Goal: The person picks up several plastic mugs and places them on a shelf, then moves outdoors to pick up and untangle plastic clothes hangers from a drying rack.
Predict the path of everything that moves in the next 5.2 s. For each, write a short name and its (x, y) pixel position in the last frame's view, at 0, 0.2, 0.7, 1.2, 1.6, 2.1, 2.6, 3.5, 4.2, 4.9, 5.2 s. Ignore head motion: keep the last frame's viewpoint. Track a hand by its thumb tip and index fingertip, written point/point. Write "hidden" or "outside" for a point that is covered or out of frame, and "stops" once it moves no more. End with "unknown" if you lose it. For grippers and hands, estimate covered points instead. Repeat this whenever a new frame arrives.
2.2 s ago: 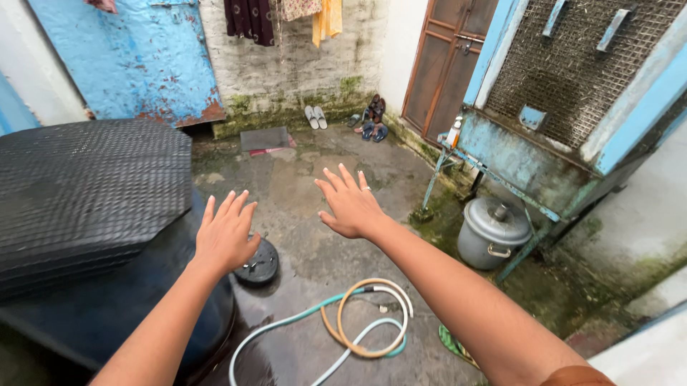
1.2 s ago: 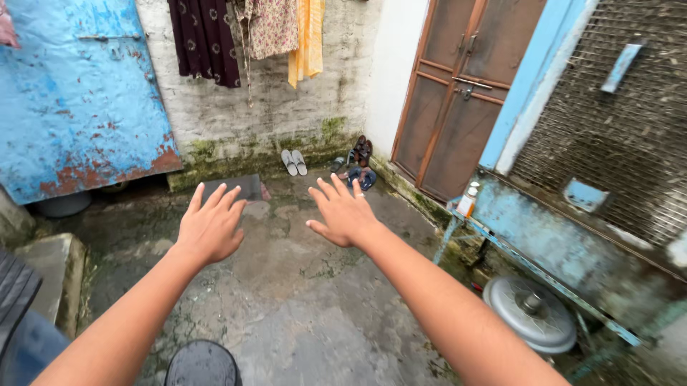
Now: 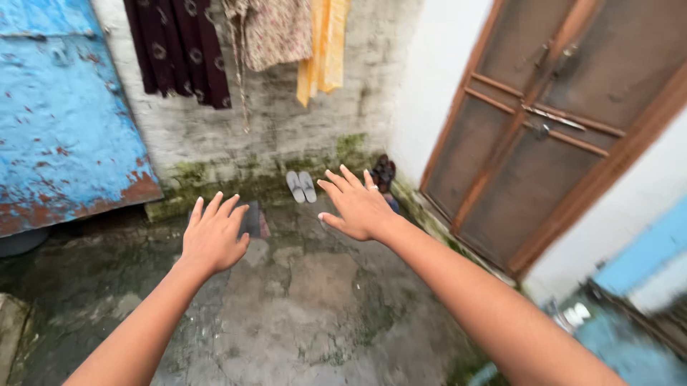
left hand: (245, 236)/(243, 203) (235, 204)/(230, 174) (158, 139)/(148, 117) (44, 118)/(29, 88) outside outside outside (99, 311)/(3, 348) (130, 273)/(66, 289) (259, 143)/(251, 100) (322, 72)/outside
right hand: (323, 217)/(323, 180) (304, 179)/(302, 146) (192, 138)/(186, 109) (63, 104)/(44, 75) outside outside outside (91, 286)/outside (92, 253)/outside (232, 142)/(212, 85) (288, 68)/outside

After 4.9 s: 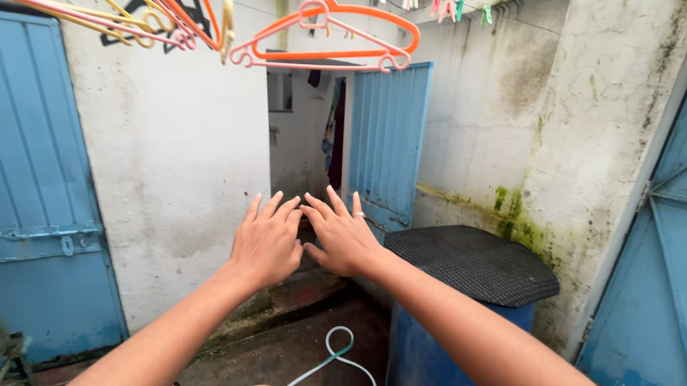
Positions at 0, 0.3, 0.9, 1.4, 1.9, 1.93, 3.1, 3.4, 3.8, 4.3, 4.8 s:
yellow plastic hanger: (227, 32) (227, 32) (227, 32) (227, 32) outside outside outside outside outside (232, 62) (223, 155)
left hand: (294, 244)/(293, 211) (260, 219)/(261, 183) (205, 146)/(209, 104) (224, 86)/(203, 18) (228, 89)/(213, 31) (226, 88)/(213, 33) (227, 106)/(231, 51) (220, 100)/(227, 34) (214, 105)/(207, 34) (238, 140)/(200, 90) (218, 181)/(176, 169)
right hand: (307, 247)/(306, 206) (278, 220)/(274, 173) (241, 138)/(224, 91) (190, 6)/outside (235, 38)/(246, 29) (235, 41)/(247, 33) (246, 41)/(250, 34) (252, 17)/(260, 12) (264, 56)/(261, 52) (269, 133)/(269, 122) (283, 223)/(281, 210)

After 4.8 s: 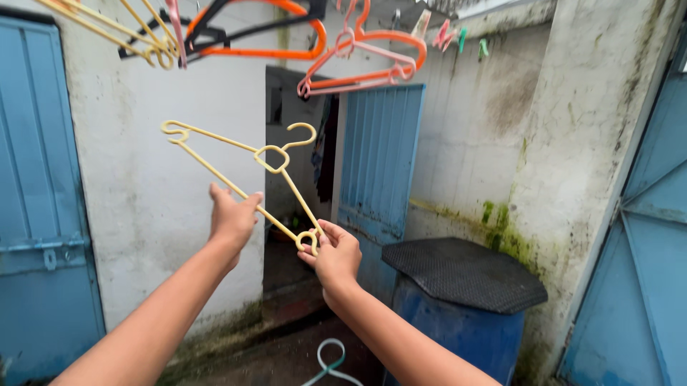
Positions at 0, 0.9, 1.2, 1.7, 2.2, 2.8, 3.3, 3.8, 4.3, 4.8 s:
yellow plastic hanger: (264, 169) (268, 309) (243, 333) (216, 353) outside outside hidden hidden hidden hidden
left hand: (263, 195)/(219, 182) (213, 327)/(212, 318) (154, 369)/(49, 379) outside outside outside unknown
right hand: (323, 234)/(318, 223) (315, 347)/(328, 345) (300, 343)/(309, 357) (272, 350)/(276, 356) (272, 356)/(271, 333) outside unknown

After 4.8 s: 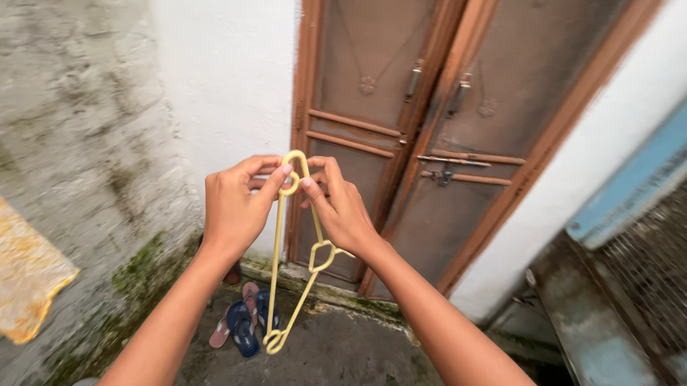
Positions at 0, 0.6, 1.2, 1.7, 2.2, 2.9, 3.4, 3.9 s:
yellow plastic hanger: (305, 255) (233, 177) (160, 119) (127, 86) (123, 33) outside outside outside
left hand: (287, 169)/(285, 160) (214, 116)/(220, 115) (131, 61)/(139, 60) (87, 36)/(88, 35) outside outside outside outside
right hand: (305, 180)/(307, 168) (239, 122)/(233, 127) (153, 66)/(156, 74) (117, 38)/(115, 41) outside outside outside outside

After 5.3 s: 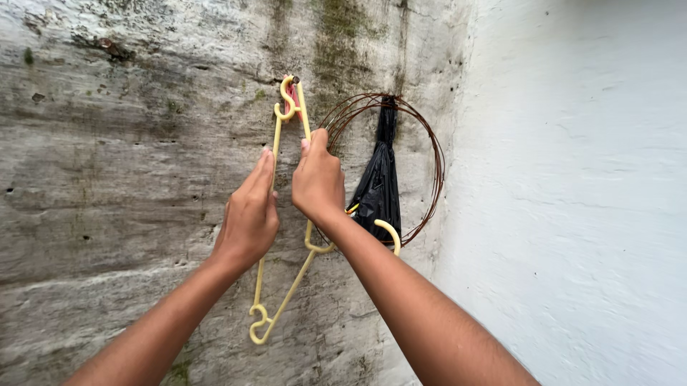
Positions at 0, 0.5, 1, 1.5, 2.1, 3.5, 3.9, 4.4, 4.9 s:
yellow plastic hanger: (295, 223) (293, 227) (299, 228) (317, 231) (321, 235) (308, 249) (308, 249) (308, 249) hidden
left hand: (269, 192)/(269, 147) (266, 208)/(264, 176) (268, 222)/(262, 186) (261, 291)/(258, 252) (250, 347)/(253, 308) outside unknown
right hand: (305, 141)/(311, 148) (309, 155)/(309, 149) (332, 222)/(324, 186) (343, 270)/(337, 231) (345, 291)/(339, 242) outside outside unknown

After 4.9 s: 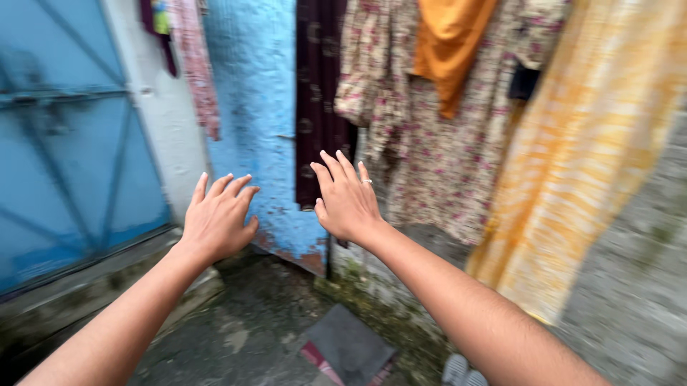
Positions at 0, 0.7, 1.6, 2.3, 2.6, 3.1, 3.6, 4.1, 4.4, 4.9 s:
left hand: (253, 219)/(253, 187) outside outside unknown
right hand: (320, 202)/(317, 164) (88, 208)/(58, 172) outside unknown

